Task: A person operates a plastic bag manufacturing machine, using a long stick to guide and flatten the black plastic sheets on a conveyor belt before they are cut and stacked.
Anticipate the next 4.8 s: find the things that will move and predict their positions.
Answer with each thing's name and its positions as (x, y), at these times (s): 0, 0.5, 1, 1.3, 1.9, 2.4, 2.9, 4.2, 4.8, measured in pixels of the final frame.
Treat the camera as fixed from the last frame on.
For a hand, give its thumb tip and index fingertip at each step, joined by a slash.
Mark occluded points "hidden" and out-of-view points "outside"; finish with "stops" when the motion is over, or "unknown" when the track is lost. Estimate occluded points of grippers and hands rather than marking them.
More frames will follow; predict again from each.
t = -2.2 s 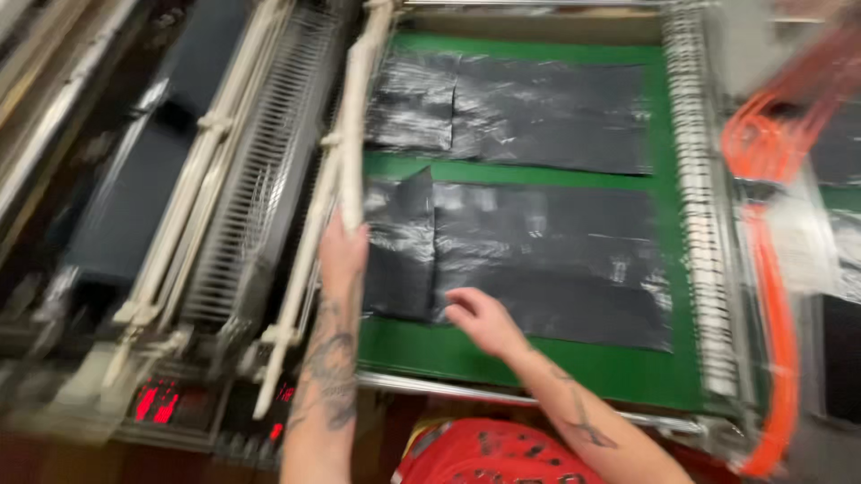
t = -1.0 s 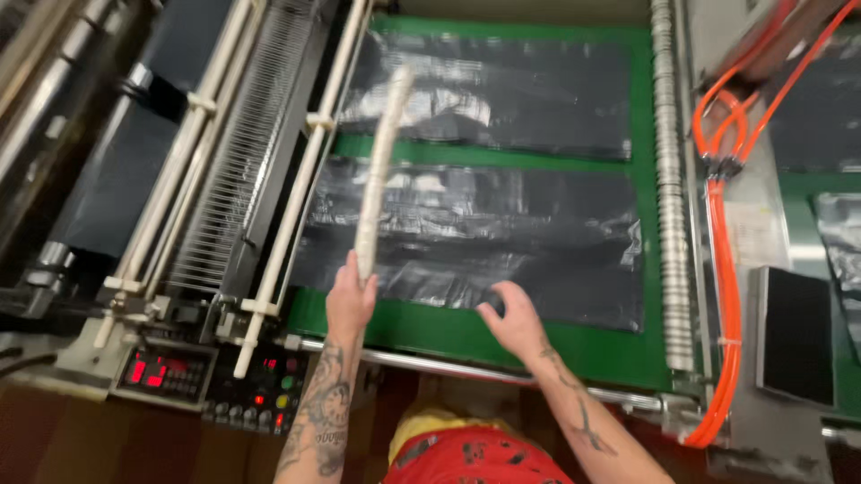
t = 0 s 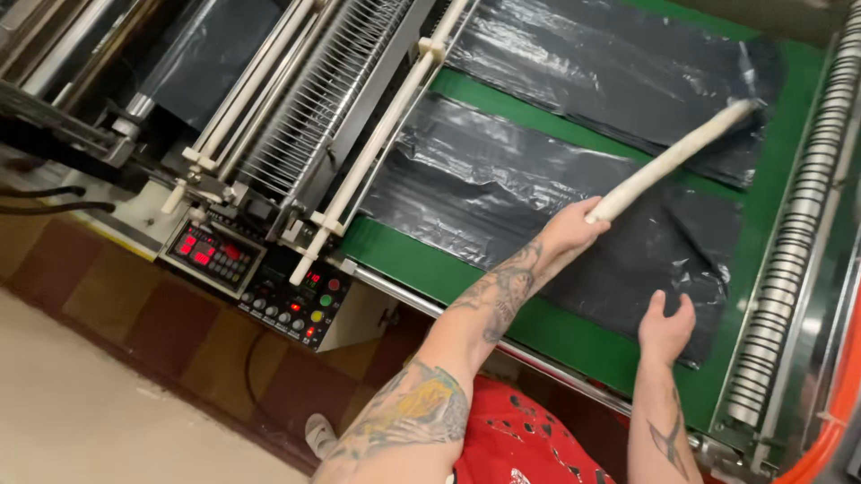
long white wrapped stick: (626, 195) (498, 137) (418, 121) (545, 154) (579, 181) (433, 120) (547, 166) (470, 118) (699, 247)
left hand: (614, 223)/(604, 196) (490, 178)/(480, 150) (428, 146)/(405, 119) (546, 186)/(533, 162) (567, 212)/(562, 184) (439, 160)/(417, 131) (551, 190)/(538, 162) (474, 152)/(467, 136) (702, 256)/(700, 239)
right hand: (659, 293)/(686, 295) (541, 265)/(549, 249) (487, 268)/(490, 244) (586, 250)/(602, 234) (590, 313)/(618, 305) (496, 269)/(506, 245) (563, 260)/(587, 243) outside outside

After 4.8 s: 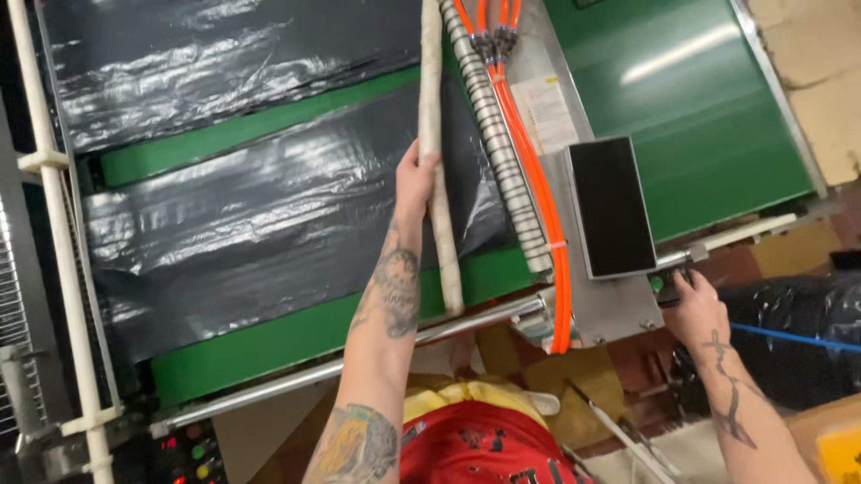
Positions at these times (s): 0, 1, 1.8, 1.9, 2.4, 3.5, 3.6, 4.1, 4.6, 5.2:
long white wrapped stick: (430, 145) (10, 235) (272, 183) (120, 176) outside outside outside (307, 174) outside (258, 188)
left hand: (435, 153)/(429, 136) (74, 281)/(19, 263) (276, 225)/(256, 193) (157, 245)/(119, 212) outside outside outside (315, 194)/(295, 163) outside (268, 224)/(244, 192)
right hand: (655, 308)/(673, 272) (164, 330)/(185, 262) (399, 203)/(425, 187) (283, 270)/(305, 220) (150, 367)/(146, 297) outside/(95, 420) (149, 427)/(134, 364) (393, 179)/(440, 149) (142, 451)/(123, 380) (386, 200)/(431, 161)

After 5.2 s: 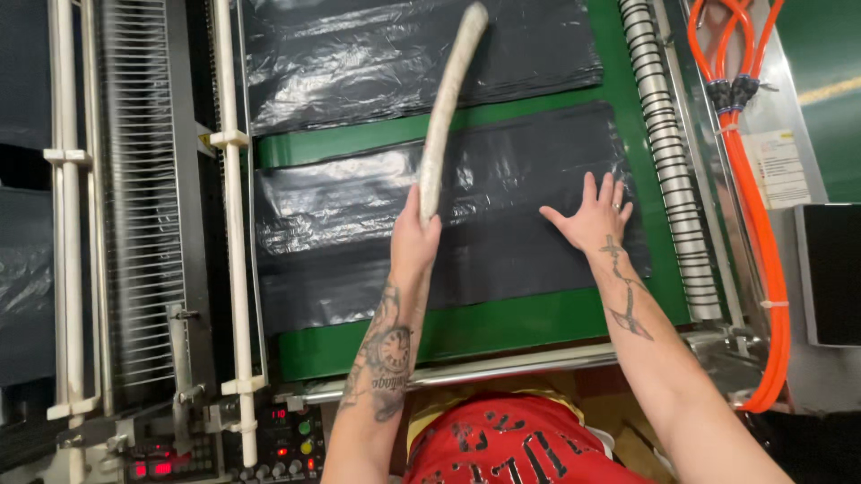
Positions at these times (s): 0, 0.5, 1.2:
long white wrapped stick: (432, 181) (299, 196) (297, 206)
left hand: (436, 217)/(415, 183) (323, 288)/(287, 247) (334, 324)/(312, 311)
right hand: (542, 210)/(590, 177) (517, 271)/(555, 224) (511, 284)/(540, 239)

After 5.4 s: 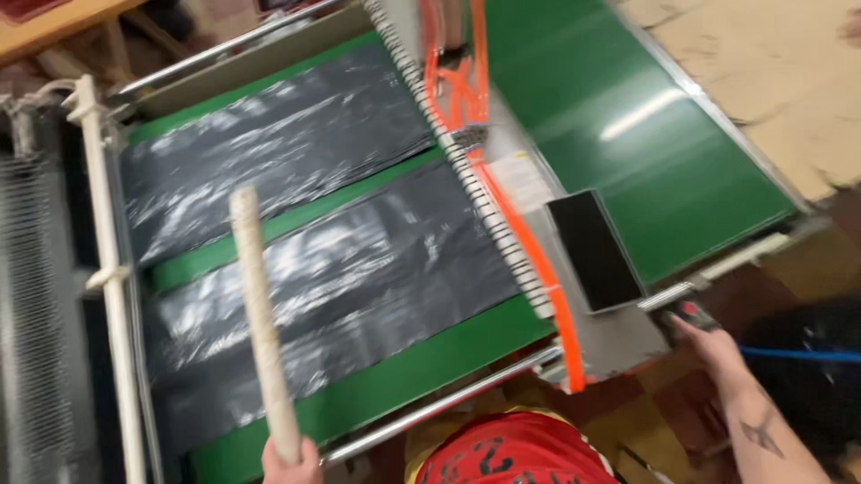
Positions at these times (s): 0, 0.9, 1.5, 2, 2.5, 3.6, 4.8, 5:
long white wrapped stick: (265, 336) (173, 336) (127, 291) (353, 221) (363, 260) (236, 334) (245, 333) (242, 329)
left hand: (307, 440)/(281, 434) (226, 413)/(192, 417) (169, 350)/(135, 357) (367, 213)/(365, 221) (369, 271)/(369, 271) (275, 439)/(241, 429) stops
right hand: (670, 318)/(685, 337) (681, 328)/(705, 349) (682, 333)/(696, 356) (674, 371)/(673, 381) (486, 420)/(470, 406) (382, 340)/(384, 300) (381, 356)/(379, 330) (388, 358)/(388, 331)

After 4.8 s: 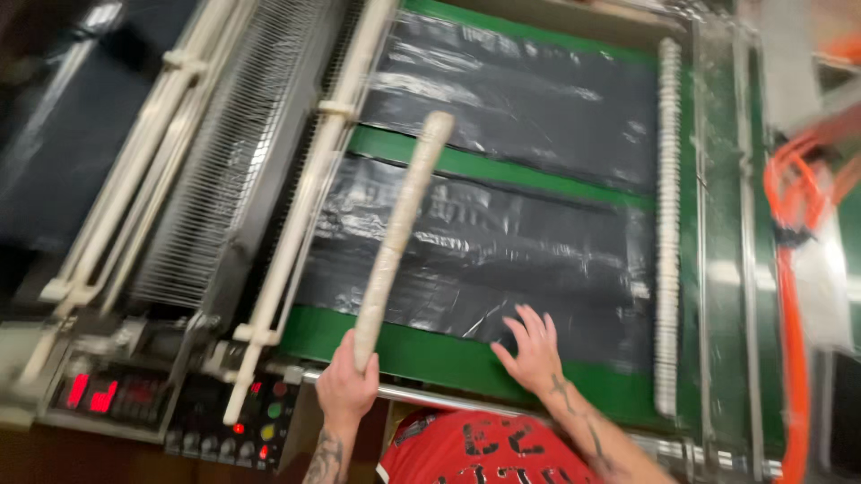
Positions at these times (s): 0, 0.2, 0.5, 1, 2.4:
long white wrapped stick: (397, 245) (398, 240) (396, 242) (386, 233) (449, 248)
left hand: (373, 359)/(350, 331) (373, 356)/(352, 328) (372, 357)/(350, 331) (367, 357)/(341, 333) (413, 365)/(394, 333)
right hand: (495, 345)/(507, 321) (502, 352)/(516, 329) (504, 349)/(517, 329) (504, 349)/(514, 330) (526, 365)/(538, 344)

